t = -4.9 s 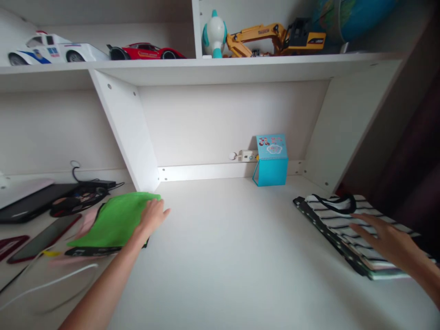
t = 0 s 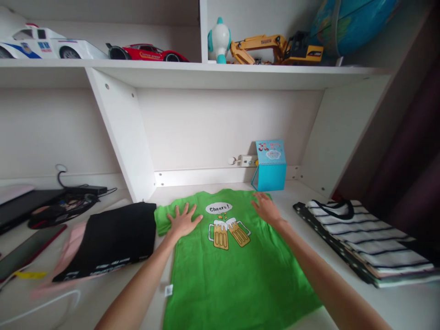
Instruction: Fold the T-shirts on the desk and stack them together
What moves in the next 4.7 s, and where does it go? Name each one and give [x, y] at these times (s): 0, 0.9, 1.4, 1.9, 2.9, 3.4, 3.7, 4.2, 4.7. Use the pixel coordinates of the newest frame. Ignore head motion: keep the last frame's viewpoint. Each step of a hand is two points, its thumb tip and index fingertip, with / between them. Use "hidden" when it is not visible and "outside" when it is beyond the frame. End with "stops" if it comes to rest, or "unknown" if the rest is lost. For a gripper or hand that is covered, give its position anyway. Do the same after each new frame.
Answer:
green T-shirt with beer mug print: [230, 252] [231, 252] [230, 255] [242, 251] [247, 250] [242, 252] [233, 258] stops
left hand: [202, 216]/[196, 205] [170, 207]/[165, 206] [163, 198]/[160, 201] [188, 176]/[189, 180] [199, 193]/[198, 195] [197, 196]/[197, 190] [203, 204]/[201, 199] stops
right hand: [254, 203]/[254, 196] [182, 324]/[189, 296] outside [235, 304]/[232, 298] [212, 316]/[206, 299] unknown

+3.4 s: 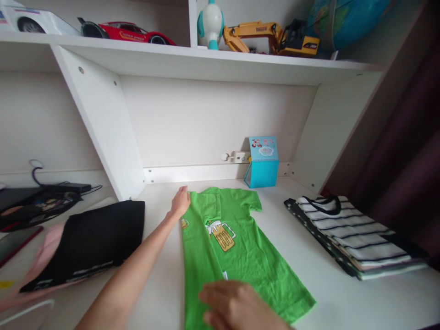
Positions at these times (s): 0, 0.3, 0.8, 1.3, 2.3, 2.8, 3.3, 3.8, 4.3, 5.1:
green T-shirt with beer mug print: [232, 249] [224, 255] [225, 257] [225, 258] [229, 258] [229, 261] [225, 267] [220, 263] [216, 253] [219, 274]
left hand: [188, 194]/[188, 187] [194, 202]/[192, 196] [194, 202]/[192, 195] [195, 203]/[193, 196] [213, 214]/[212, 205] [198, 200]/[195, 193] [205, 199]/[203, 193] [199, 208]/[198, 198] [222, 201]/[219, 191] outside

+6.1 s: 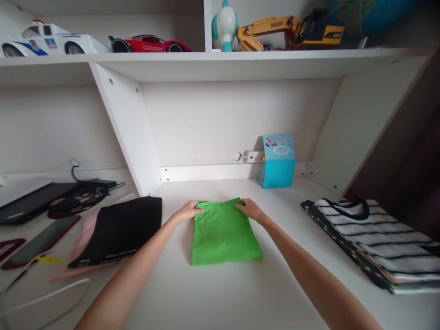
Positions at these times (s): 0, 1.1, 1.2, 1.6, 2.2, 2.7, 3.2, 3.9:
green T-shirt with beer mug print: [224, 233] [231, 214] [236, 249] [235, 251] [239, 245] [244, 244] [248, 240] [284, 262]
left hand: [207, 211]/[205, 211] [201, 205]/[208, 191] [199, 229]/[211, 221] [249, 278]/[250, 252] [237, 243]/[226, 217] [233, 223]/[222, 204] [221, 217]/[217, 208] [248, 239]/[243, 226]
right hand: [237, 206]/[238, 210] [265, 234]/[262, 228] [265, 271]/[257, 263] [257, 239]/[249, 226] [241, 261]/[239, 233] [248, 220]/[254, 205] [260, 220]/[264, 216] [285, 227]/[284, 225]

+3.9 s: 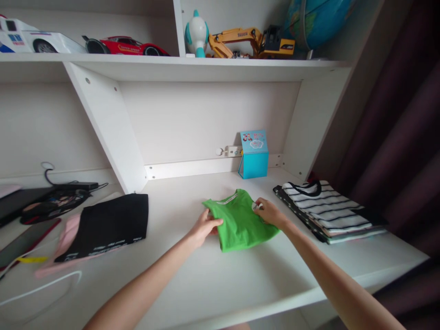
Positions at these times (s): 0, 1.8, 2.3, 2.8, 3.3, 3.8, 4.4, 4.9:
green T-shirt with beer mug print: [239, 221] hidden [315, 205] stops
black T-shirt with white lettering: [110, 225] [110, 225] [114, 224] [194, 202] [232, 188] [253, 202] [225, 166] [225, 242]
left hand: [225, 220]/[221, 211] [161, 211]/[161, 202] [125, 202]/[127, 201] [219, 198]/[218, 199] [187, 171]/[191, 162] [163, 157]/[166, 150] [155, 179]/[165, 167] [198, 214]/[203, 209]

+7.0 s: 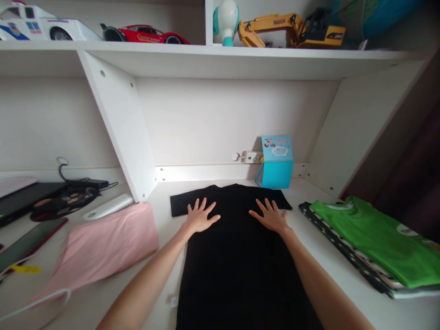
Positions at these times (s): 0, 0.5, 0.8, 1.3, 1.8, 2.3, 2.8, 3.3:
black T-shirt with white lettering: [239, 257] [235, 254] [235, 256] [235, 256] [244, 266] [266, 271] [271, 261] [265, 258]
left hand: [219, 217]/[215, 203] [213, 212]/[209, 201] [205, 207]/[201, 197] [202, 205]/[198, 196] [171, 208]/[166, 205] [200, 177]/[199, 180] [226, 183]/[227, 185] [229, 204]/[230, 200]
right hand: [251, 212]/[258, 200] [241, 203]/[245, 195] [237, 205]/[243, 195] outside/[198, 294] unknown

